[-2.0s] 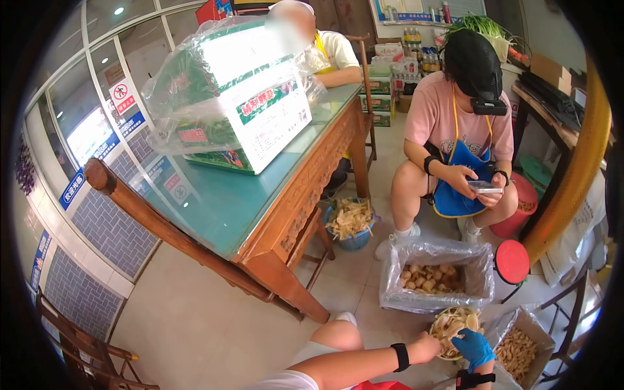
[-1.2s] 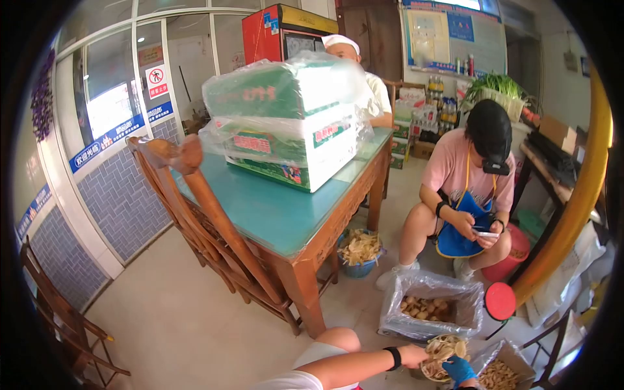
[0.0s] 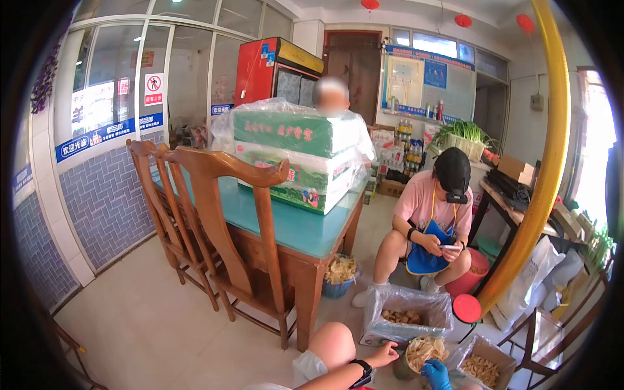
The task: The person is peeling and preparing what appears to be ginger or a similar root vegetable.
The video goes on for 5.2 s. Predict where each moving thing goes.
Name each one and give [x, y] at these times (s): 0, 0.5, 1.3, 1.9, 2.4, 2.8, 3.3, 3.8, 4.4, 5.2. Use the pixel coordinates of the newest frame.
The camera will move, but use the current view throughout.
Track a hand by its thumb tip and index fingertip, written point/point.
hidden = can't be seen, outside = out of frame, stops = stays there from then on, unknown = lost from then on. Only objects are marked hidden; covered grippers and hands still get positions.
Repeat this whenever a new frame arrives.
left hand: [399, 355]/[397, 345] [399, 358]/[397, 348] [395, 344]/[398, 336] [409, 352]/[410, 351] [385, 329]/[385, 326] [382, 330]/[386, 325] [382, 332]/[385, 327] [383, 333]/[385, 326] [382, 333]/[383, 330] [380, 334]/[383, 333]
right hand: [424, 371]/[424, 364] [425, 365]/[424, 362] [441, 341]/[445, 341] [403, 311]/[410, 302] [387, 319]/[392, 311] [379, 316]/[378, 313] [378, 322]/[379, 321] [379, 326]/[379, 327] [380, 319]/[379, 320] [383, 325]/[384, 326]

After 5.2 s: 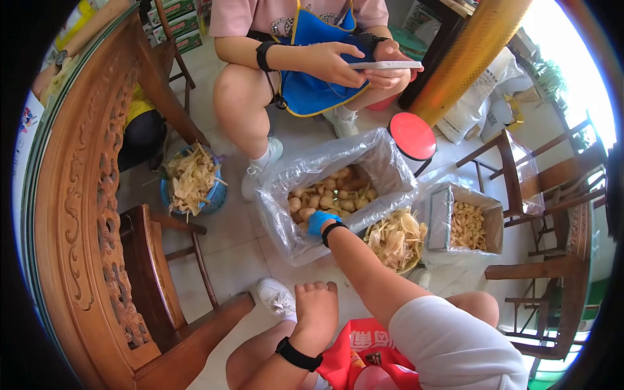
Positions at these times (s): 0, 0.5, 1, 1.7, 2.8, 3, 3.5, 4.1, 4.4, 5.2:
garlic bulb: hidden hidden [415, 204] [434, 255] [450, 226] [444, 224] [441, 228] [432, 231] [442, 230] [434, 246]
left hand: [324, 300]/[326, 290] [328, 302]/[327, 291] [354, 293]/[353, 284] [429, 272]/[426, 237] [458, 235]/[441, 211] [451, 236]/[435, 210] [448, 241]/[430, 212] [441, 244]/[424, 217] [449, 241]/[435, 218] [436, 237]/[435, 229]
right hand: [311, 227]/[312, 221] [312, 210]/[314, 209] [423, 212]/[423, 211] [448, 258]/[446, 257] [468, 217]/[460, 214] [464, 215]/[454, 221] [466, 215]/[454, 220] [451, 222]/[448, 218] [458, 223]/[458, 220] [441, 236]/[438, 235]

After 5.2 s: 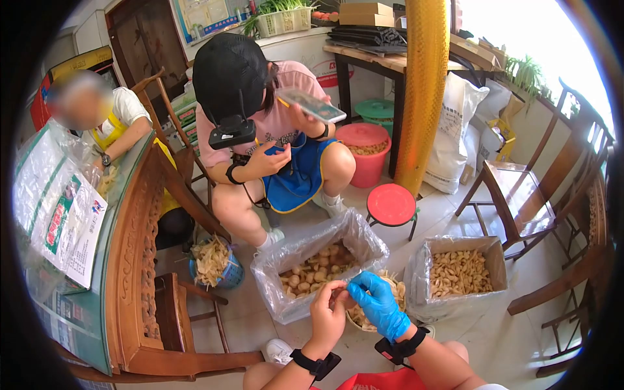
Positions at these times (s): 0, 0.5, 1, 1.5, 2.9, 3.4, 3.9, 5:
right hand: [351, 289]/[351, 289] [354, 285]/[354, 289] [354, 280]/[350, 293] [354, 287]/[353, 298] [350, 285]/[351, 301] [353, 292]/[352, 302] [352, 295]/[355, 302] [354, 304]/[359, 300]

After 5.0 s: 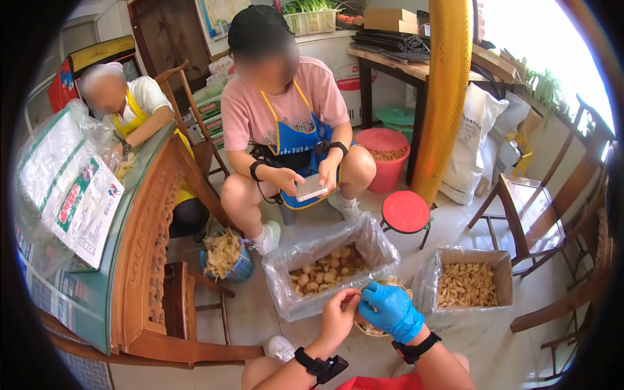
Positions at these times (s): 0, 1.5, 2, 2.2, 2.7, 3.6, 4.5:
garlic bulb: [356, 309] [355, 292] [358, 295] [364, 305] [356, 300] [344, 277] [355, 292]
left hand: [357, 297]/[359, 294] [363, 293]/[361, 281] [367, 305]/[360, 277] [365, 311]/[371, 285] [357, 294]/[366, 291] [327, 269]/[349, 264] [362, 306]/[353, 280]
right hand: [362, 306]/[368, 303] [374, 288]/[374, 283] [372, 297]/[376, 296] [374, 305]/[379, 305] [366, 297]/[363, 305] [392, 273]/[391, 285] [373, 295]/[370, 277]

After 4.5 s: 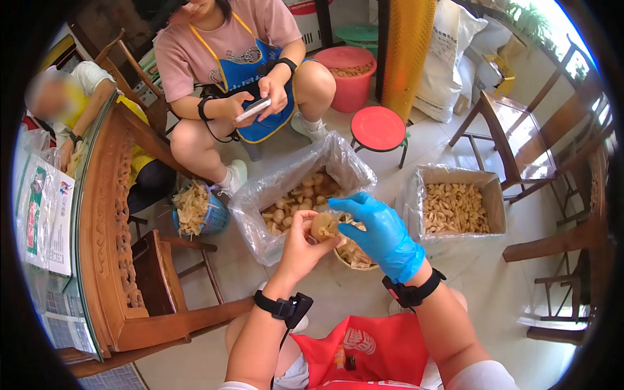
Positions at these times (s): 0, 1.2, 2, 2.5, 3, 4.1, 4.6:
garlic bulb: [324, 226] [327, 237] [335, 237] [341, 221] [351, 216] [337, 217] [338, 222]
left hand: [336, 241]/[320, 211] [339, 248]/[334, 219] [344, 256]/[337, 220] [352, 240]/[343, 211] [354, 232]/[349, 206] [349, 223]/[335, 206] [346, 234]/[335, 210]
right hand: [345, 228]/[337, 205] [332, 238]/[330, 233] [346, 222]/[341, 229] [362, 201]/[350, 207] [381, 191]/[367, 194] [382, 191]/[373, 193] [348, 214]/[351, 201]

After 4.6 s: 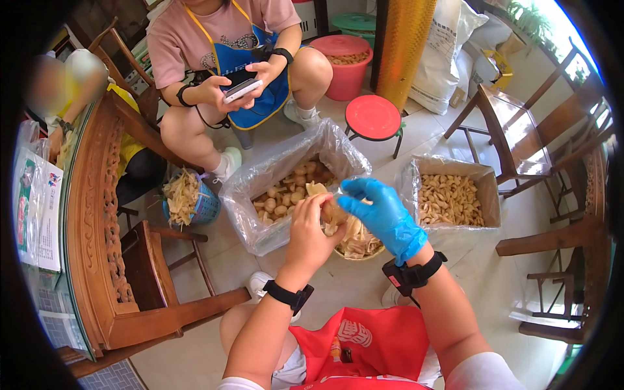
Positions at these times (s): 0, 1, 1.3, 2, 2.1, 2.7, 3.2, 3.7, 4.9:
garlic bulb: [333, 211] [334, 217] [338, 218] [342, 221] [340, 217] [335, 225] stops
left hand: [341, 224]/[331, 197] [350, 227]/[329, 206] [350, 226]/[332, 204] [341, 239]/[351, 227] [339, 234]/[346, 220] [337, 235]/[329, 209] [343, 224]/[331, 205] [334, 213]/[332, 210] [350, 228]/[330, 209]
right hand: [344, 202]/[347, 189] [343, 211]/[344, 209] [360, 191]/[360, 193] [343, 196]/[336, 218] [344, 191]/[334, 215] [331, 203]/[326, 214] [340, 206]/[339, 221] [356, 183]/[367, 194] [333, 210]/[336, 212]

